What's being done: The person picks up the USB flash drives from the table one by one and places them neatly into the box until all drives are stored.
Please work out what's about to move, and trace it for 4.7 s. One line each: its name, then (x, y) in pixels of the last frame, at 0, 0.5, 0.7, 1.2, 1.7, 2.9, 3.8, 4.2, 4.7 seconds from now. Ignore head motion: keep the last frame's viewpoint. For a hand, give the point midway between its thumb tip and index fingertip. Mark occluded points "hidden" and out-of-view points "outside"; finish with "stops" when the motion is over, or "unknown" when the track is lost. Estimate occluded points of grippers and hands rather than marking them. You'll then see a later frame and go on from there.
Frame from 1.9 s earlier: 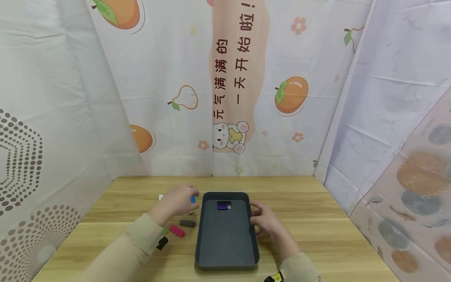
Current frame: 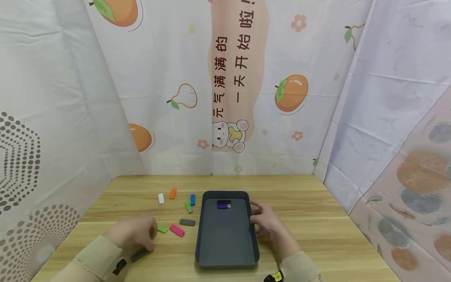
gray USB flash drive: (140, 254) (140, 251) (143, 246) (148, 242) (154, 238) (163, 224) (178, 205) (184, 202) (194, 200)
left hand: (147, 247) (143, 248) (148, 244) (152, 243) (147, 243) (157, 229) (175, 211) (183, 208) (191, 206)

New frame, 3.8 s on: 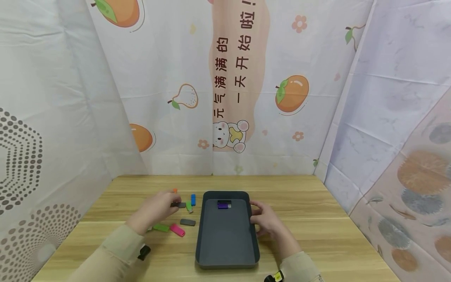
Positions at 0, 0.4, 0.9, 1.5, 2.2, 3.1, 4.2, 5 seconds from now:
gray USB flash drive: (178, 205) (184, 202) (195, 200) (203, 197) (213, 194) (224, 197) (228, 206) (228, 209)
left hand: (176, 211) (184, 208) (191, 206) (202, 203) (211, 198) (220, 201) (223, 210) (222, 211)

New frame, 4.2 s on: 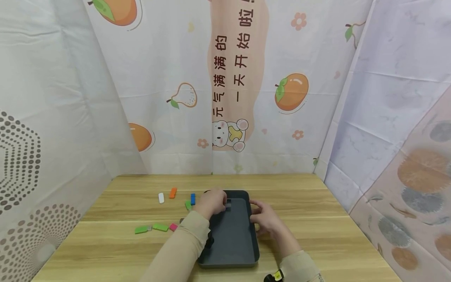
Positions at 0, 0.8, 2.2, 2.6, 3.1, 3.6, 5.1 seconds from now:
left hand: (223, 209) (221, 211) (224, 208) (229, 203) (225, 200) (211, 199) (165, 209)

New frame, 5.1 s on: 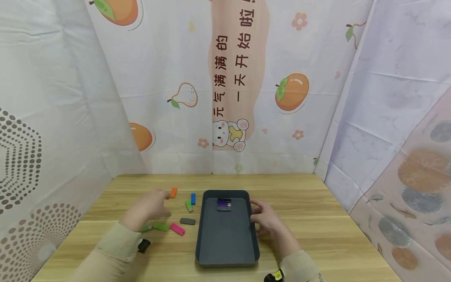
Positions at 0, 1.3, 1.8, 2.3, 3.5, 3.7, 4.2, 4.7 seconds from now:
green USB flash drive: (146, 229) hidden (148, 228) (148, 227) (149, 223) (150, 222) (152, 214) (160, 206)
left hand: (165, 209) (143, 231) (139, 231) (139, 231) (143, 228) (145, 226) (149, 220) (160, 211)

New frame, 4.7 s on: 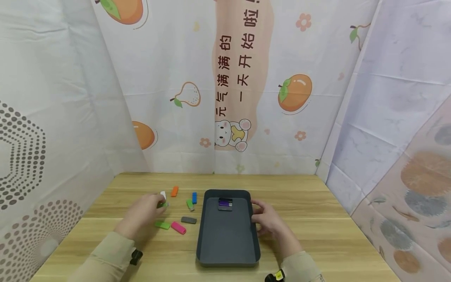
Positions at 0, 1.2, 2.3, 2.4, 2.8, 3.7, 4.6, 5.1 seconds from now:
green USB flash drive: (162, 204) (181, 193) (206, 192) (208, 192) (216, 193) (227, 198) (229, 208) (229, 212)
left hand: (162, 210) (182, 197) (205, 197) (207, 197) (214, 198) (224, 202) (226, 213) (224, 213)

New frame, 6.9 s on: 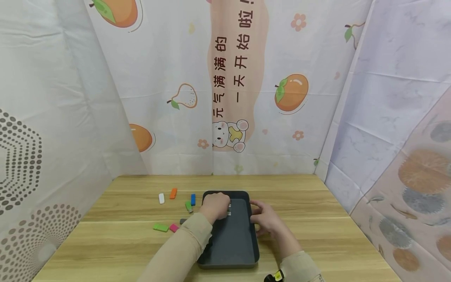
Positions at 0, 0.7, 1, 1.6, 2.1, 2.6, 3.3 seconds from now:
left hand: (223, 212) (219, 206) (212, 200) (193, 194) (181, 196) (171, 210) (163, 222)

